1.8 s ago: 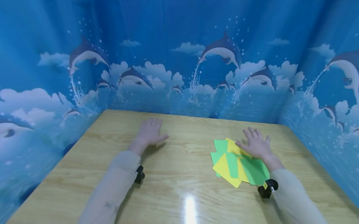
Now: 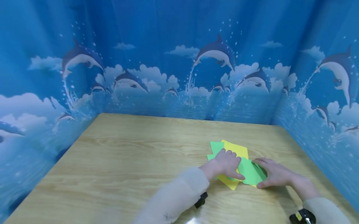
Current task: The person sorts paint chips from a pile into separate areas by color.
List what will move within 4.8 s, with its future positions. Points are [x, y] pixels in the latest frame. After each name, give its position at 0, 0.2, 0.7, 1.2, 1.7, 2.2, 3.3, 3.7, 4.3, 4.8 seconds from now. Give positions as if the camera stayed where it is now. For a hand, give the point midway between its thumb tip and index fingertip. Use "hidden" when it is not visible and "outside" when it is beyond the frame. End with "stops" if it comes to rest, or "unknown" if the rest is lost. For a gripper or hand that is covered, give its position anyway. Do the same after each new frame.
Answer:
green paint chip: [251, 172] [252, 172] [251, 172] [251, 172] [249, 172] [247, 169] [208, 148] [191, 144] [180, 142] [181, 144]
left hand: [242, 171] [244, 174] [245, 175] [246, 173] [244, 175] [242, 171] [201, 148] [186, 145] [176, 144] [176, 145]
right hand: [254, 173] [253, 173] [252, 173] [251, 173] [252, 175] [250, 172] [215, 149] [199, 144] [188, 143] unknown

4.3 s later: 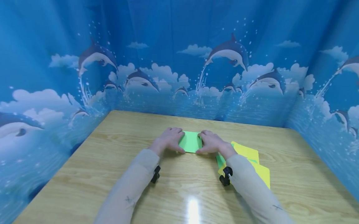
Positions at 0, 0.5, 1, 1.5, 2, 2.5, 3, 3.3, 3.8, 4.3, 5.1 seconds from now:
yellow paint chip: [262, 174] [262, 174] [262, 174] [262, 174] [262, 174] [262, 174] [256, 174] [255, 174] stops
left hand: [185, 143] [185, 144] [186, 144] [196, 143] [212, 150] [230, 161] [243, 170] [246, 174] [250, 175] [250, 175] [248, 178]

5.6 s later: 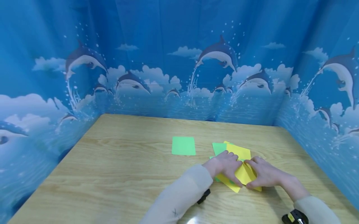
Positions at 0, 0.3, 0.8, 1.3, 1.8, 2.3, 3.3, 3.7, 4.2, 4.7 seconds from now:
yellow paint chip: [245, 174] [244, 172] [233, 164] [213, 160] [199, 164] [189, 170] [185, 171] stops
left hand: [242, 176] [240, 174] [225, 167] [206, 162] [191, 166] [182, 173] [178, 173] [178, 173] [193, 164] [212, 166]
right hand: [245, 174] [245, 172] [237, 166] [216, 162] [203, 166] [193, 172] [190, 173] [189, 171] [210, 163] [232, 168]

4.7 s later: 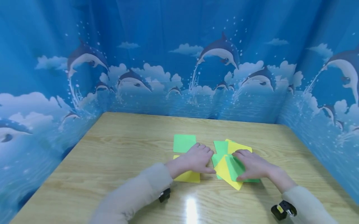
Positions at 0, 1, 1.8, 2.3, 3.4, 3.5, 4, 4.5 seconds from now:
green paint chip: [239, 169] [240, 168] [241, 170] [241, 169] [211, 154] [206, 153] [192, 144] [186, 142]
left hand: [213, 164] [236, 176] [236, 174] [235, 173] [204, 154] [201, 153] [187, 145] [181, 143]
right hand: [234, 166] [243, 170] [243, 171] [244, 170] [217, 155] [213, 154] [200, 146] [193, 142]

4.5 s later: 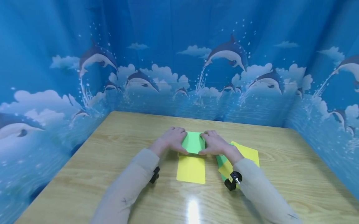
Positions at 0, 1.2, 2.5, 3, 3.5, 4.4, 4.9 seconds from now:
yellow paint chip: [227, 170] [227, 170] [227, 170] [227, 170] [237, 171] stops
left hand: [187, 143] [187, 145] [206, 150] [221, 158] [232, 170] [235, 169] [235, 172]
right hand: [199, 143] [196, 145] [224, 147] [238, 159] [238, 173] [244, 176] [243, 176]

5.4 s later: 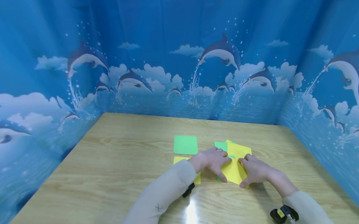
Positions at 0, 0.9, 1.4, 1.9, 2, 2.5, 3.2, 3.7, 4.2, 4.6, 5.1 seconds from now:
yellow paint chip: [234, 170] [234, 171] [233, 171] [233, 170] [232, 168] [222, 160] [199, 163] [189, 168] [187, 170] stops
left hand: [230, 172] [228, 172] [228, 172] [229, 171] [228, 169] [216, 161] [193, 164] [184, 170] [182, 172] stops
right hand: [239, 174] [237, 173] [236, 173] [235, 172] [235, 170] [227, 163] [204, 166] [195, 171] [192, 173] stops

